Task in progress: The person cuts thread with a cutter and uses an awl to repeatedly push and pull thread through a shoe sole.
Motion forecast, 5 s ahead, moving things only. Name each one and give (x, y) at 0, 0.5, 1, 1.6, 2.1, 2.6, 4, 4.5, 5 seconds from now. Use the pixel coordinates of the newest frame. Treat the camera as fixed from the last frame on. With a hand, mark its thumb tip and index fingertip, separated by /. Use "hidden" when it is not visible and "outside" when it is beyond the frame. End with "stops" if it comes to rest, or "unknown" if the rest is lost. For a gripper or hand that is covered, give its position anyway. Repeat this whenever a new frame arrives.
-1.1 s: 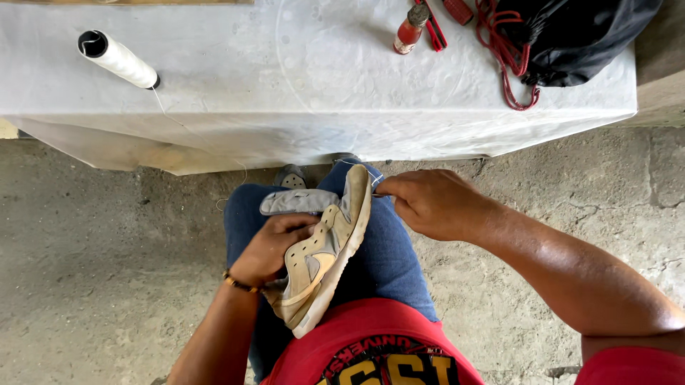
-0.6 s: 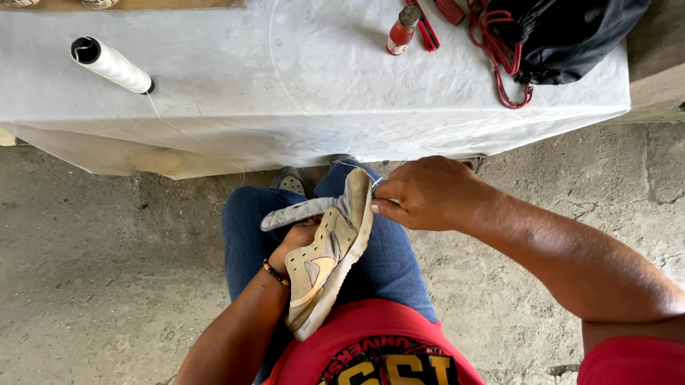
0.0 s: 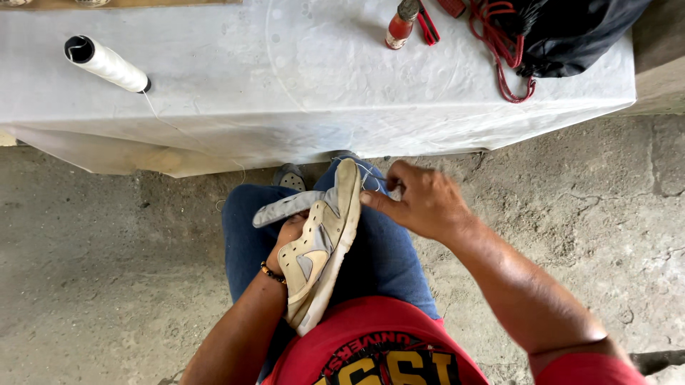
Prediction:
stitching awl: (390, 184) (420, 200) (378, 190) (388, 182) (388, 190) (465, 202) (369, 187) (367, 190) (418, 156)
white thread strand: (370, 178) (374, 177) (367, 171) (368, 176) (368, 181) (374, 171) (357, 181) (356, 181) (374, 178)
left hand: (332, 206)/(324, 225) (330, 207)/(332, 211) (284, 230)/(293, 215) (243, 231)/(248, 234) (214, 248)/(220, 258) (284, 248)/(292, 231) (253, 235)/(247, 253) (224, 231)/(227, 254) (285, 227)/(307, 226)
right hand: (360, 196)/(393, 193) (411, 176)/(405, 187) (344, 207)/(369, 195) (389, 182)/(379, 177) (404, 192)/(385, 183) (477, 174)/(489, 119) (341, 195)/(367, 188) (347, 197)/(370, 194) (400, 155)/(396, 160)

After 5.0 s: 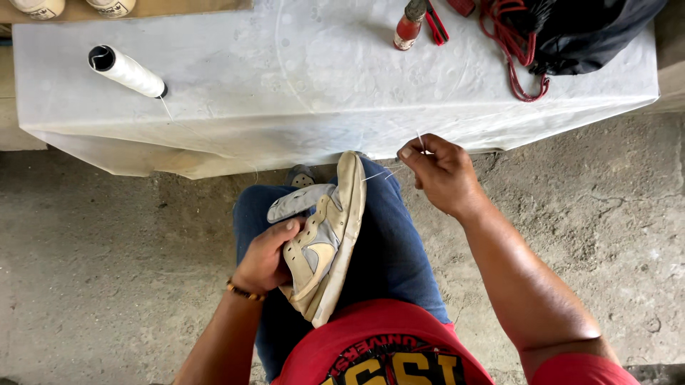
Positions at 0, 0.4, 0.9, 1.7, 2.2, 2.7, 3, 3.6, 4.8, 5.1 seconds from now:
beige and grey sneaker: (325, 242) (326, 245) (309, 278) (319, 263) (317, 261) (320, 263) (323, 266) (326, 269) (324, 271) (321, 265)
stitching awl: (425, 152) (382, 171) (366, 182) (360, 211) (364, 214) (370, 215) (376, 218) (372, 215) (360, 216) (364, 205)
white thread strand: (380, 174) (357, 160) (347, 176) (359, 203) stops
left hand: (293, 223)/(315, 222) (329, 207)/(345, 213) (324, 229)/(335, 236) (321, 232)/(336, 219) (321, 235)/(336, 221) (329, 236)/(343, 228) (342, 233)/(351, 223) (364, 228)/(354, 225) (364, 222)/(359, 217) (351, 216)/(359, 211)
right hand: (406, 152)/(403, 156) (360, 173)/(360, 167) (356, 186)/(344, 175) (383, 229)/(362, 206) (387, 228)/(365, 211) (400, 226)/(373, 211) (412, 226)/(382, 215) (406, 223)/(374, 212) (390, 214)/(367, 208) (390, 206)/(370, 203)

